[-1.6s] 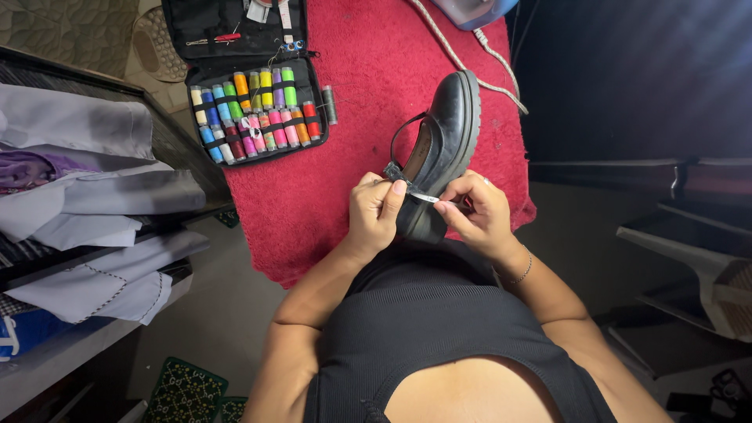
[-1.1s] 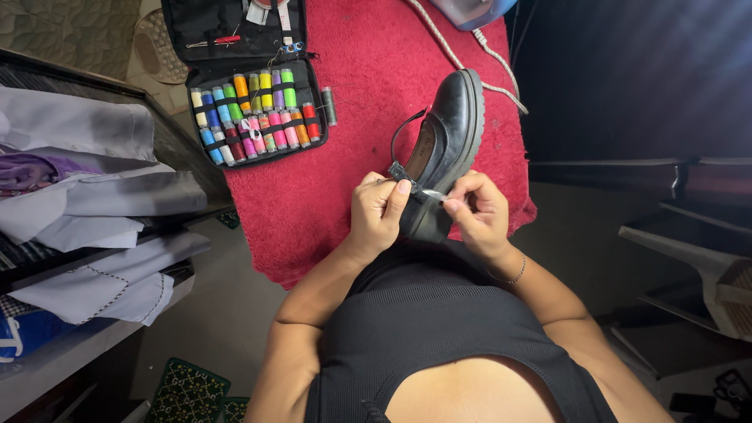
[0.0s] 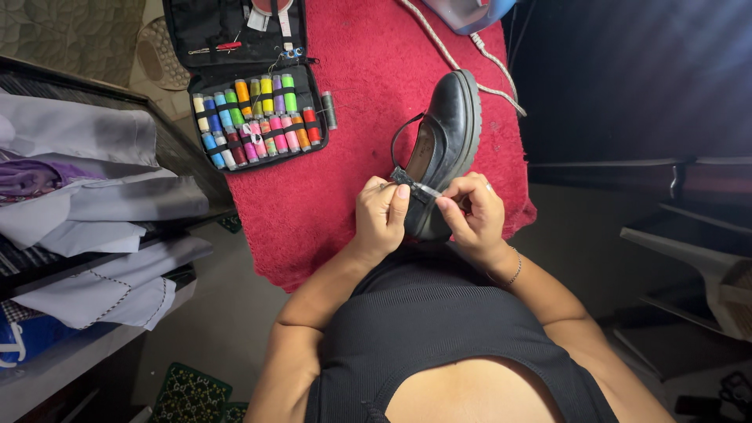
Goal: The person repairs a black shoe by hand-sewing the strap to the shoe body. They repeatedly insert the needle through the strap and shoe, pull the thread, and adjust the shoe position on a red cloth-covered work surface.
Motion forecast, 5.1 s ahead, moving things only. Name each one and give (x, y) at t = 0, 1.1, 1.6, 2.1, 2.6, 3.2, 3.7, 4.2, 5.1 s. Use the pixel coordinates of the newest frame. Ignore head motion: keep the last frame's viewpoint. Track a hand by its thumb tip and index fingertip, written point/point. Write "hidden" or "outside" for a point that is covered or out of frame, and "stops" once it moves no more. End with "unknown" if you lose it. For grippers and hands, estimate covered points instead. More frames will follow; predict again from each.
small metal scissors: (441, 196) (439, 198) (454, 209) (448, 208) (451, 210) (446, 197) (449, 207) (468, 193) (472, 190)
left hand: (406, 186)/(400, 208) (402, 185)/(396, 207) (393, 182)/(384, 207) (399, 185)/(390, 210) stops
right hand: (440, 198)/(450, 195) (436, 200)/(446, 199) (452, 213)/(465, 209) (440, 211)/(455, 206) (444, 212)/(459, 210) (443, 198)/(456, 197) (443, 209)/(457, 207) (461, 191)/(476, 190) (475, 188)/(485, 189)

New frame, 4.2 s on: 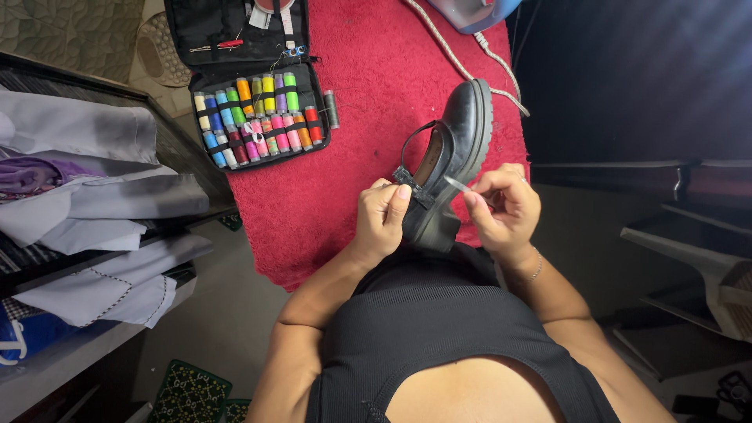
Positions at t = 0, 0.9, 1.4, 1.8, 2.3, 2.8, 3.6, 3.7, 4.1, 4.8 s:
black strap shoe: (449, 163) (440, 159) (416, 150) (420, 146) (424, 154) stops
small metal scissors: (470, 193) (474, 191) (459, 159) (462, 159) stops
left hand: (407, 187)/(397, 213) (400, 185)/(392, 209) (377, 177)/(371, 200) (389, 178)/(383, 200) (400, 167)/(394, 186) (396, 164)/(386, 185) (397, 162)/(387, 184) (398, 161)/(388, 181) (401, 164)/(392, 181) (396, 163)/(386, 184)
right hand: (463, 191)/(477, 190) (477, 188)/(486, 190) (449, 168)/(457, 155) (409, 193)/(410, 182) (447, 154)/(449, 155) (452, 151)/(457, 134) (469, 129)/(474, 146) (451, 143)/(470, 149) (416, 167)/(419, 160) (473, 127)/(487, 136)

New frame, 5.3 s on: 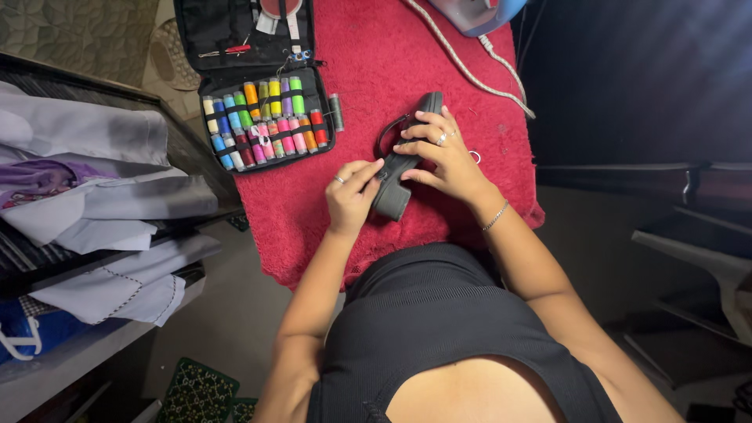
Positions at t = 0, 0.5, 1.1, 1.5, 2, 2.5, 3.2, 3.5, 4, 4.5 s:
left hand: (377, 172)/(379, 156) (391, 170)/(386, 172) (384, 183)/(387, 171) (381, 174)/(384, 172) (374, 166)/(379, 168) (379, 175)/(372, 160) (378, 181)/(380, 177) (380, 189)/(382, 184) (385, 189)/(386, 186) (387, 188)/(390, 186)
right hand: (403, 180)/(400, 152) (405, 184)/(401, 156) (406, 187)/(402, 158) (405, 188)/(402, 159) (406, 187)/(403, 159) (407, 186)/(405, 159) (409, 187)/(407, 160) (404, 185)/(404, 176) (431, 148)/(434, 145) (401, 187)/(407, 180)

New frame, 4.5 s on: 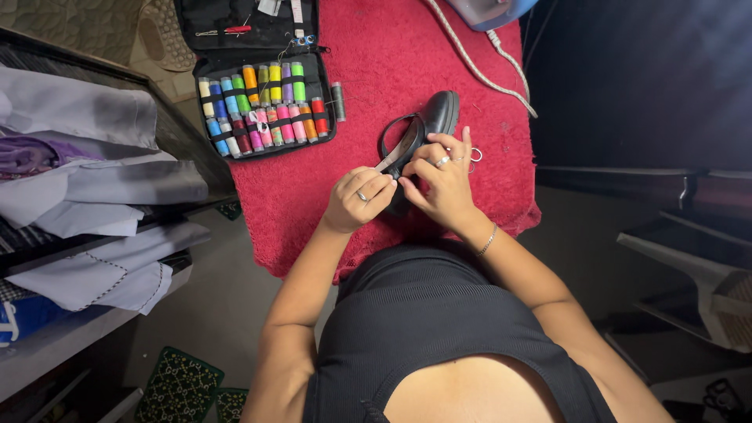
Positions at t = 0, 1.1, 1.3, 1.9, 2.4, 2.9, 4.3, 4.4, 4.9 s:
left hand: (389, 184)/(393, 182) (390, 186)/(392, 183) (390, 172)/(389, 168) (374, 149)/(376, 154) (396, 182)/(395, 172) (397, 171)/(385, 173) (377, 161)/(383, 147) (383, 161)/(385, 154) (372, 147)/(369, 144)
right hand: (403, 183)/(410, 176) (422, 168)/(421, 164) (418, 170)/(419, 162) (415, 170)/(417, 163) (416, 169)/(418, 162) (415, 172)/(418, 162) stops

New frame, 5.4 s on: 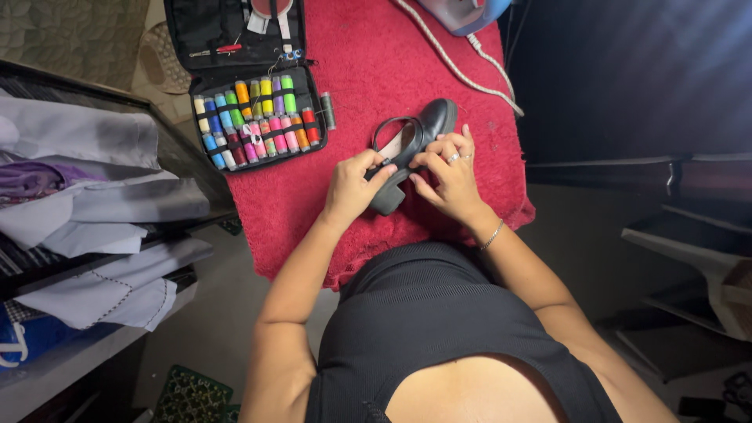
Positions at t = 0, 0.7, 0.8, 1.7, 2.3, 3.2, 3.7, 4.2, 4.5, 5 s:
black strap shoe: (408, 154) (403, 157) (406, 155) (404, 151) (397, 164) (418, 184) (420, 185) (417, 180) (417, 181) (424, 185)
small metal scissors: (470, 157) (470, 157) (467, 156) (443, 152) (435, 192) (455, 205) (443, 208) (437, 197) (451, 198) (448, 197)
left hand: (394, 167)/(383, 162) (379, 161)/(380, 164) (388, 180)/(378, 155) (374, 161)/(376, 165) (387, 179)/(384, 192) (394, 190)/(396, 200) (399, 196)/(401, 204) (398, 192)/(400, 199) (395, 191)/(395, 201) (400, 191)/(400, 205)
right hand: (413, 179)/(416, 165) (408, 180)/(411, 167) (411, 181)/(414, 167) (441, 163)/(449, 145) (439, 196)/(438, 187) (452, 206)/(457, 200) (441, 212)/(447, 205) (431, 201)/(437, 193) (443, 198)/(451, 193) (443, 198)/(451, 193)

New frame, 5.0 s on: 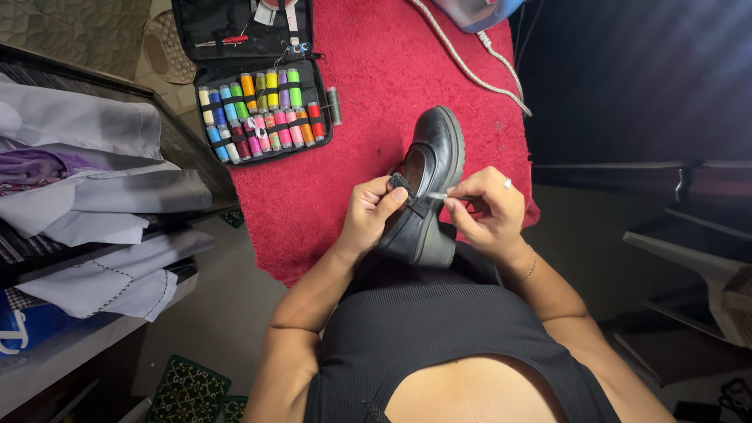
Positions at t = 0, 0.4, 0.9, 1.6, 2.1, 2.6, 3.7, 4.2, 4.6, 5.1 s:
black strap shoe: (428, 184) (428, 184) (425, 181) (429, 189) (428, 190) (427, 189) (417, 169) (405, 180) (421, 174) (451, 167)
small metal scissors: (452, 197) (442, 200) (441, 205) (458, 211) (452, 213) (457, 212) (432, 178) (443, 171) (441, 182) (468, 164)
left hand: (403, 191)/(403, 204) (405, 192)/(408, 202) (403, 189)/(404, 201) (400, 190)/(404, 203) (404, 195)/(402, 210) (401, 193)/(404, 205) (409, 186)/(402, 175) (353, 156)/(351, 169) (405, 169)/(392, 181) (432, 149)/(420, 166)
right hand: (447, 198)/(455, 193) (438, 203)/(446, 196) (437, 206)/(444, 200) (455, 212)/(463, 208) (449, 216)/(457, 210) (455, 209)/(461, 206) (426, 187)/(430, 177) (446, 177)/(439, 163) (445, 191)/(450, 181) (477, 171)/(474, 159)

